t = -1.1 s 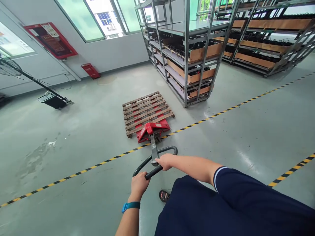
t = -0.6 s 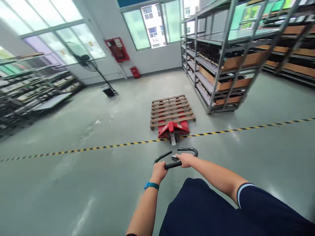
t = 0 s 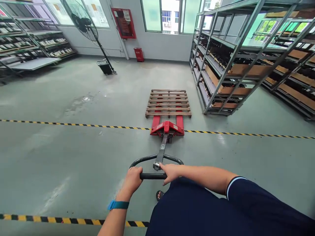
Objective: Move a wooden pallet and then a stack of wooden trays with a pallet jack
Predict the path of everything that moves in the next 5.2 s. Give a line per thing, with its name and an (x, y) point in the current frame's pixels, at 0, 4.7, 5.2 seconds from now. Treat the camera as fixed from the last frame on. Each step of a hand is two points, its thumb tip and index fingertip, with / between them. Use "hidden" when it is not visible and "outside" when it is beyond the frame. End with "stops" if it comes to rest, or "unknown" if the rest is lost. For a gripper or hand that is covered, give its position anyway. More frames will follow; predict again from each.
red pallet jack: (167, 128) hidden outside

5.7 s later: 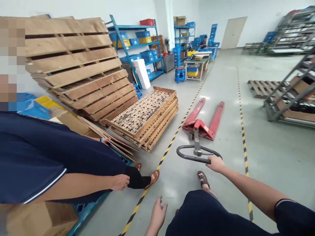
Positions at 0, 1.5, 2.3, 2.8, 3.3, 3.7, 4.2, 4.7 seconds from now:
red pallet jack: (199, 128) outside hidden hidden hidden hidden hidden outside

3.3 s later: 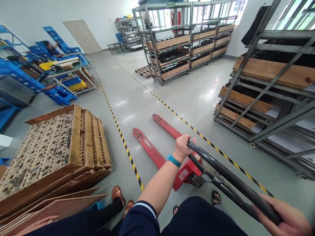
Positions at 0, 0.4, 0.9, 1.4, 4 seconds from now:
red pallet jack: (187, 168) (219, 149) (223, 124) (206, 107) (150, 73)
left hand: (195, 140)/(192, 141) (204, 121)/(202, 123) (218, 106)/(217, 108) (203, 88)/(203, 88) (151, 68)/(149, 67)
right hand: (260, 205)/(255, 195) (263, 159)/(260, 150) (262, 104)/(260, 104) (231, 80)/(233, 80) (136, 65)/(135, 67)

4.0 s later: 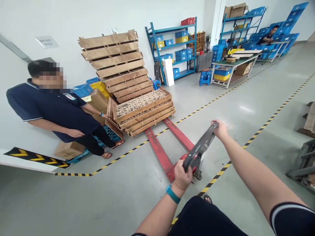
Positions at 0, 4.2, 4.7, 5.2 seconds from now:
red pallet jack: (183, 164) (147, 119) (149, 119) (149, 117)
left hand: (187, 166)/(186, 161) (147, 159)/(149, 160) (146, 158)/(149, 160) (147, 153)/(148, 155)

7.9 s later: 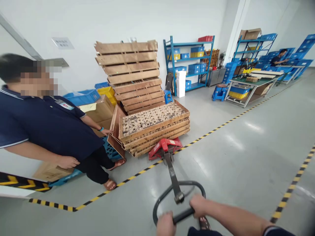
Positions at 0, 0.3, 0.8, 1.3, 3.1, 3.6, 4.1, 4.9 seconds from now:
red pallet jack: (164, 147) (165, 147) (166, 148) (168, 152) (179, 206) outside outside outside
short stack of perforated wooden trays: (155, 127) (155, 127) (156, 127) (156, 129) (163, 150) (170, 160) (173, 160) (185, 178)
left hand: (170, 221)/(171, 217) (168, 213)/(170, 214) (166, 195)/(165, 196) (171, 210)/(173, 208) (127, 193)/(124, 186) unknown
right hand: (197, 217)/(195, 212) (192, 209)/(191, 202) (185, 189)/(186, 185) (193, 200)/(193, 197) outside outside outside outside

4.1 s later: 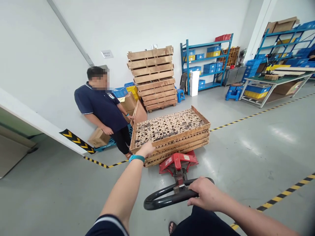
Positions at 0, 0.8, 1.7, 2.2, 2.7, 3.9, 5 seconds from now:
red pallet jack: (178, 162) (191, 178) (195, 213) (223, 216) outside outside outside
short stack of perforated wooden trays: (170, 134) (180, 146) (177, 168) (199, 170) (201, 190) (188, 211) (194, 213)
left hand: (157, 148)/(153, 144) (194, 232)/(188, 229) outside unknown
right hand: (187, 207)/(195, 199) (207, 207)/(219, 208) outside outside outside (216, 214)/(233, 218) (216, 222)/(234, 221)

